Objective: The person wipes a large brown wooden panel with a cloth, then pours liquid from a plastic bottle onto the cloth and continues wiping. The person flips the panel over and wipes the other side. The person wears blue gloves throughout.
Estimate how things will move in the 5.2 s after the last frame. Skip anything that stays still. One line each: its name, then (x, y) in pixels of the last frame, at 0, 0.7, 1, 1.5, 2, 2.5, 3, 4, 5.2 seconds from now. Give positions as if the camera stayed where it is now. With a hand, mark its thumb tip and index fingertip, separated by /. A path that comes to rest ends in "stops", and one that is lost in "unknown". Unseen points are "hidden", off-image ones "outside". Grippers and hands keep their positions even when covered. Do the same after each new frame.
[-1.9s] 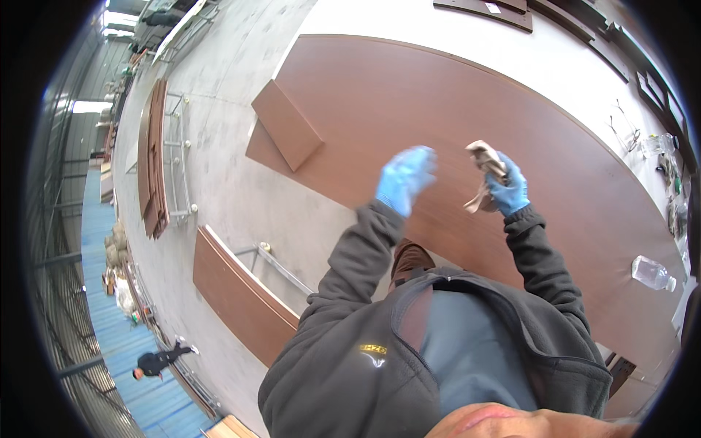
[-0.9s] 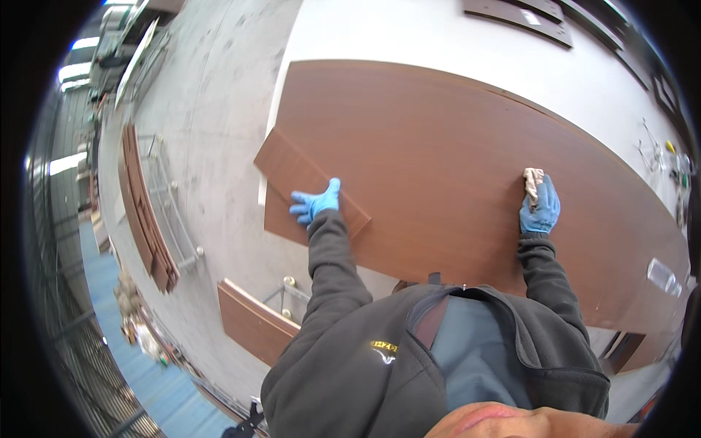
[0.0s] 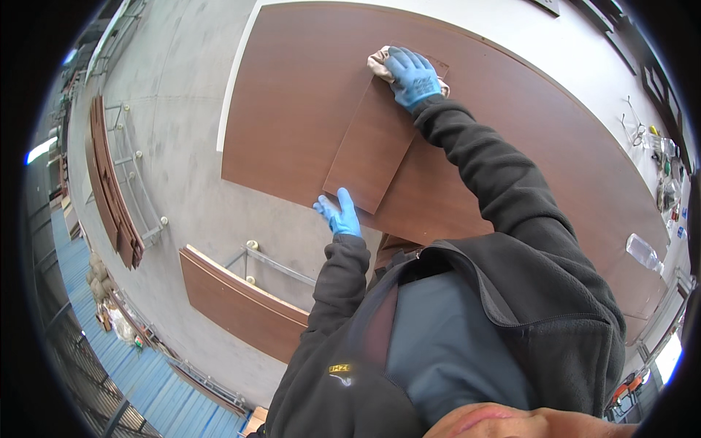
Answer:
small brown wooden board: (383, 137) (386, 134) (391, 118) (457, 70) (492, 97) (500, 132) (523, 24) outside outside
beige wiping cloth: (389, 66) (493, 126) (528, 121) (530, 124) (530, 85) (531, 129) (553, 121) (551, 119) (597, 292)
left hand: (343, 185)/(319, 197) (404, 172)/(344, 143) (396, 170)/(345, 131) (429, 131)/(399, 75) (415, 166)/(427, 120) (434, 201)/(441, 185) (476, 41)/(483, 33) outside (597, 289)/(598, 285)
right hand: (394, 76)/(382, 58) (495, 132)/(496, 116) (526, 128)/(534, 113) (533, 126)/(539, 120) (523, 89)/(527, 68) (527, 128)/(521, 111) (556, 123)/(564, 114) (549, 124)/(549, 124) (599, 302)/(599, 292)

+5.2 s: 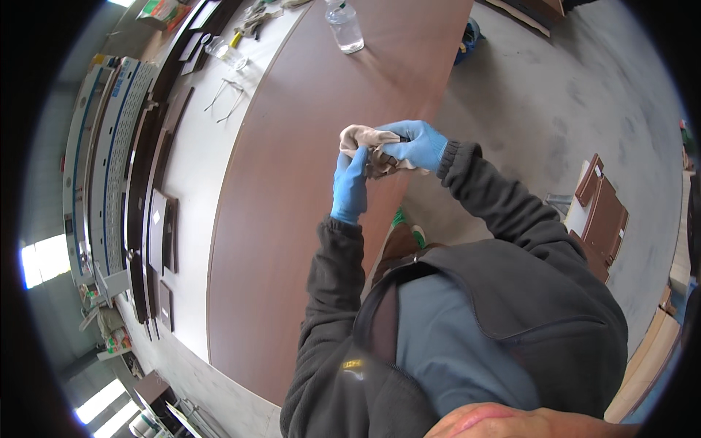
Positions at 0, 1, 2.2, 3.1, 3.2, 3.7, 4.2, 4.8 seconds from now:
beige wiping cloth: (372, 148) (459, 6) outside outside outside outside outside outside
clear plastic bottle with green collar: (344, 25) (344, 25) (344, 25) (344, 25) (344, 25) (344, 25) (344, 25) outside
left hand: (365, 154)/(368, 142) (439, 20)/(436, 16) outside outside outside outside (365, 28)/(343, 47) (382, 5)/(360, 10)
right hand: (381, 145)/(375, 141) outside outside outside outside outside outside outside

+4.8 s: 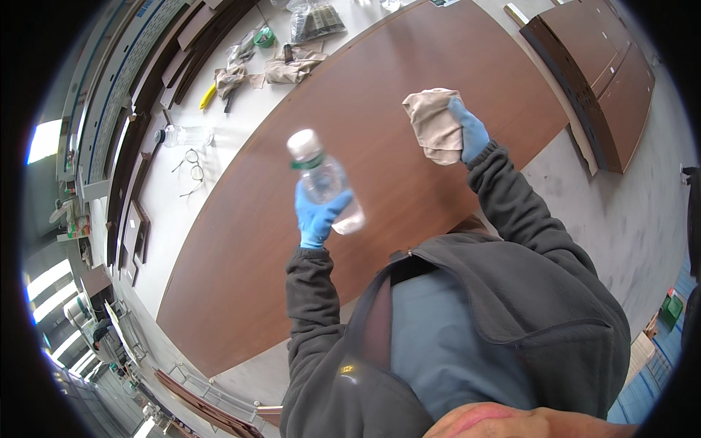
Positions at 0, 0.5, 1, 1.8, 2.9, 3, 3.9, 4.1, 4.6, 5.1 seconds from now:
beige wiping cloth: (435, 124) (447, 99) (478, 88) (456, 92) (331, 122) (331, 118) (457, 13) (506, 49) (489, 21) (503, 148)
clear plastic bottle with green collar: (325, 184) (446, 166) (474, 142) (468, 149) (209, 105) (207, 107) (221, 112) stops
left hand: (344, 192)/(320, 175) (442, 156)/(446, 163) (462, 129)/(469, 145) (455, 135)/(470, 149) (233, 101)/(209, 112) (231, 100)/(207, 113) (324, 133)/(287, 134) (358, 142)/(327, 136) (353, 141)/(323, 134) (350, 138)/(321, 133)
right hand: (456, 98)/(432, 101) (465, 83)/(438, 93) (490, 74)/(464, 86) (471, 72)/(444, 84) (329, 152)/(314, 133) (326, 149)/(312, 135) (436, 13)/(432, 4) (501, 55)/(495, 39) (476, 24)/(474, 10) (491, 164)/(495, 138)

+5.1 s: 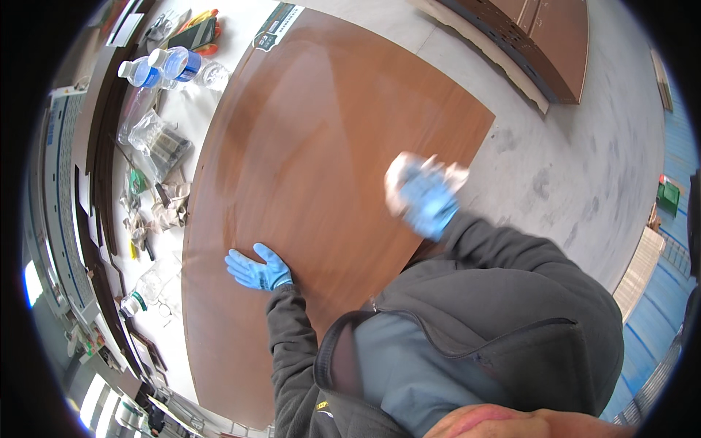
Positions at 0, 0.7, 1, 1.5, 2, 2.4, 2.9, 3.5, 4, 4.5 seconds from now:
beige wiping cloth: (416, 183) (394, 179) (363, 168) (325, 325) (429, 159) (323, 338) (327, 102) (224, 159) (201, 322) (308, 363)
left hand: (257, 245)/(231, 251) (257, 235)/(229, 243) (252, 291)/(233, 297) (285, 343)/(275, 353) (287, 335)/(276, 350) (285, 348)/(279, 349) (292, 350)/(279, 356) (294, 348)/(279, 356) (298, 343)/(282, 350) (315, 393)/(308, 401)
right hand: (407, 207)/(404, 175) (384, 192)/(380, 177) (364, 180)/(353, 159) (325, 338)/(312, 338) (407, 161)/(409, 142) (337, 348)/(326, 357) (302, 114)/(301, 83) (208, 179)/(202, 153) (209, 333)/(193, 329) (326, 364)/(319, 375)

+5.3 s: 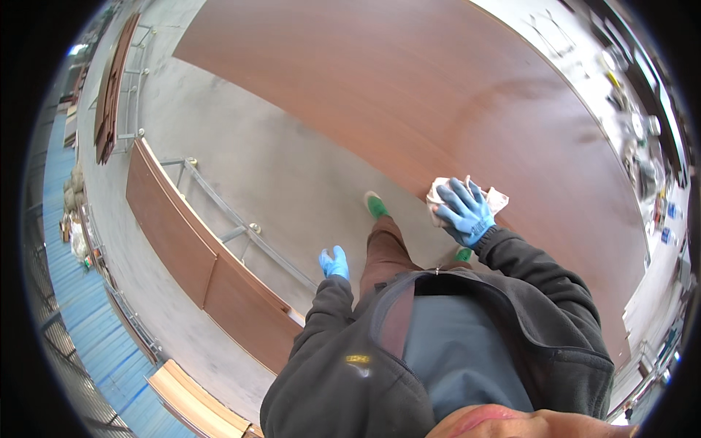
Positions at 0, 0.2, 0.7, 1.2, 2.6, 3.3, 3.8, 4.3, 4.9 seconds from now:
beige wiping cloth: (462, 200) (366, 133) (236, 67) (184, 49) (223, 60) (224, 68) (185, 50) (234, 65) (416, 141)
left hand: (335, 244)/(323, 248) (288, 233)/(283, 239) (236, 201)/(237, 210) (202, 201)/(208, 209) (183, 97)/(187, 98) (188, 94)/(191, 97) (177, 107)/(181, 112) (185, 71)/(196, 79) (191, 63)/(203, 69)
right hand: (447, 220)/(439, 207) (358, 159)/(342, 139) (230, 86)/(217, 76) (178, 62)/(172, 58) (214, 75)/(222, 56) (217, 81)/(215, 71) (175, 60)/(171, 54) (220, 76)/(228, 61) (409, 127)/(429, 134)

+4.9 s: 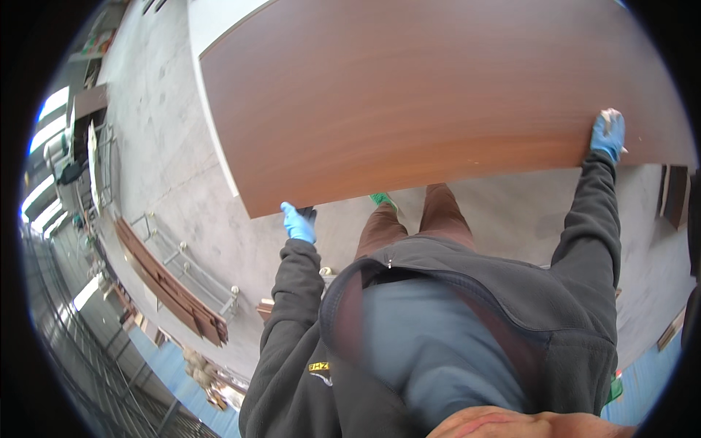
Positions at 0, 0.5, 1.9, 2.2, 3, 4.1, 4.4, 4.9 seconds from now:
beige wiping cloth: (610, 123) (397, 73) (228, 64) (269, 172) (258, 187) (504, 87) (271, 116) (278, 120)
left hand: (280, 202)/(296, 194) (291, 198)/(319, 193) (267, 212)/(273, 204) (266, 209)/(273, 201) (252, 225)/(272, 214) (254, 205)/(266, 201) (253, 208)/(270, 199) (257, 214)/(275, 209)
right hand: (601, 114)/(610, 110) (364, 65)/(368, 45) (213, 86)/(200, 75) (276, 191)/(258, 184) (242, 209)/(228, 196) (493, 79)/(509, 71) (255, 125)/(254, 108) (258, 132)/(251, 124)

